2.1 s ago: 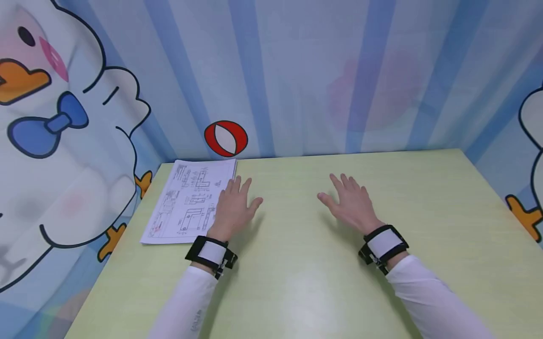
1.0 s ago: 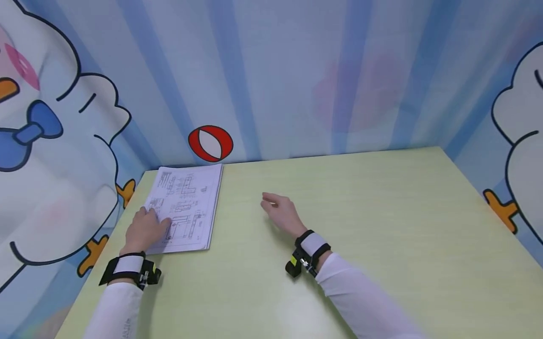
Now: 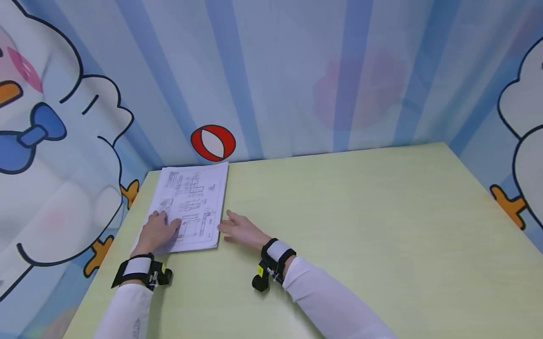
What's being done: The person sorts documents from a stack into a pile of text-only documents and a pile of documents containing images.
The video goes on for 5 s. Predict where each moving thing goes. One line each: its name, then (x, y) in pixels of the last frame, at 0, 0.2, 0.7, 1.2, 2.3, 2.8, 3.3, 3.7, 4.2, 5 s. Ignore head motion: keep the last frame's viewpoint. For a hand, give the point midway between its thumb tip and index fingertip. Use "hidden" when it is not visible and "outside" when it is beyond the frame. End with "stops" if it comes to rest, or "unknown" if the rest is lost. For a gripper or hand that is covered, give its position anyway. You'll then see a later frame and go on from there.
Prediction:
technical drawing sheet with red mark: (188, 205) (193, 206) (201, 204) (209, 202) (255, 169) (298, 172) (336, 177) (356, 182) (374, 188) (382, 190)
left hand: (180, 212) (182, 212) (188, 210) (190, 208) (226, 183) (266, 186) (302, 191) (321, 199) (337, 205) (343, 208)
right hand: (227, 213) (227, 213) (223, 214) (233, 210) (281, 190) (322, 183) (361, 184) (382, 185) (397, 191) (408, 192)

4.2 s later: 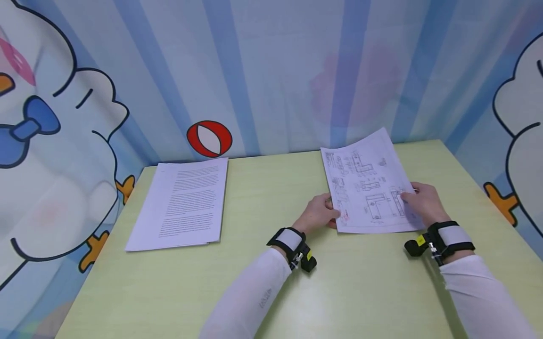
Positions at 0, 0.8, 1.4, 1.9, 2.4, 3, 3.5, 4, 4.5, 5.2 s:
text-only sheet: (182, 203) (182, 203) (182, 203) (182, 203) (182, 203) (182, 203) (185, 201) (198, 199) (210, 197) (240, 177)
left hand: (334, 202) (339, 205) (322, 195) (276, 178) (231, 176) (191, 195) (176, 203) (183, 204) (194, 203) (209, 186)
right hand: (393, 188) (404, 189) (379, 181) (343, 179) (305, 179) (264, 196) (244, 203) (231, 206) (240, 206) (270, 193)

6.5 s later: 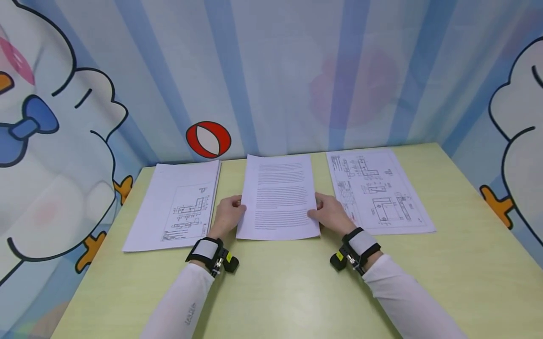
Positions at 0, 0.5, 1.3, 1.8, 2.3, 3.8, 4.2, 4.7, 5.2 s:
half-blank sheet with small technical drawing: (176, 204) (176, 204) (176, 204) (176, 204) (176, 204) (182, 204) (189, 202) (201, 200) (215, 180)
left hand: (246, 199) (245, 205) (215, 186) (189, 194) (168, 206) (176, 210) (179, 209) (184, 207) (189, 195)
right hand: (307, 200) (307, 203) (291, 180) (270, 179) (245, 193) (218, 210) (221, 207) (228, 208) (244, 195)

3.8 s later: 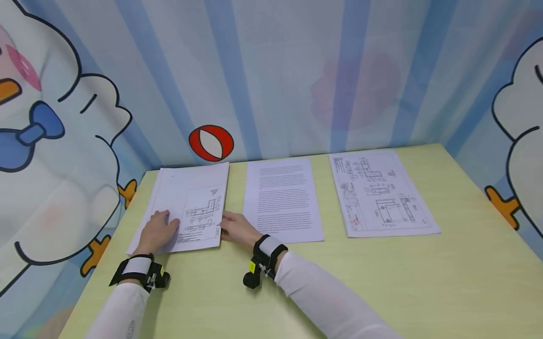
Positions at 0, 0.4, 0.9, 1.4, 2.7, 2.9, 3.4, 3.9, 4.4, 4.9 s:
half-blank sheet with small technical drawing: (187, 206) (193, 205) (206, 203) (218, 183) (300, 162) (315, 160) (353, 165) (375, 178) (381, 190) (382, 191)
left hand: (179, 213) (182, 211) (188, 210) (192, 198) (273, 180) (287, 182) (314, 192) (335, 199) (341, 206) (342, 214)
right hand: (221, 213) (225, 210) (232, 211) (247, 197) (332, 172) (349, 171) (382, 172) (403, 182) (405, 191) (409, 191)

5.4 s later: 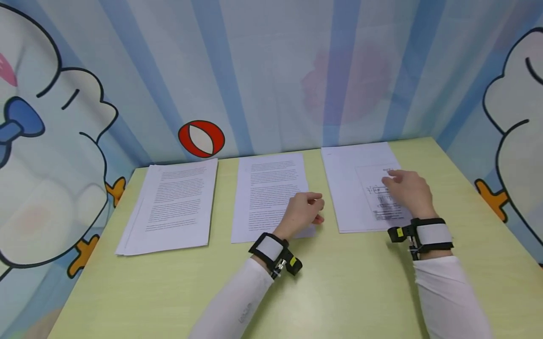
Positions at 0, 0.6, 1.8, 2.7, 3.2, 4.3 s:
text-only sheet: (173, 204) (173, 204) (173, 204) (176, 205) (189, 203) (229, 166)
left hand: (318, 196) (251, 183) (169, 199) (168, 210) (181, 210) (203, 182)
right hand: (377, 175) (329, 169) (258, 184) (225, 208) (219, 210) (265, 185)

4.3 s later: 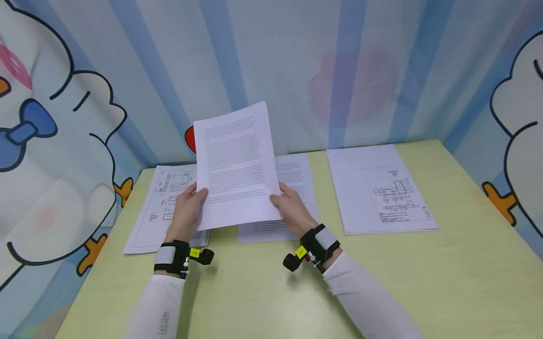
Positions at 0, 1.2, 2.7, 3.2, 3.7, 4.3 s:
text-only sheet: (236, 167) (280, 196) stops
full-page technical drawing sheet: (172, 204) (172, 204) (172, 204) (172, 204) (172, 204) (182, 199)
left hand: (209, 183) (248, 197) (211, 188) (181, 198) (165, 210) (173, 215)
right hand: (270, 186) (308, 202) (291, 190) (261, 192) (237, 199) (224, 208)

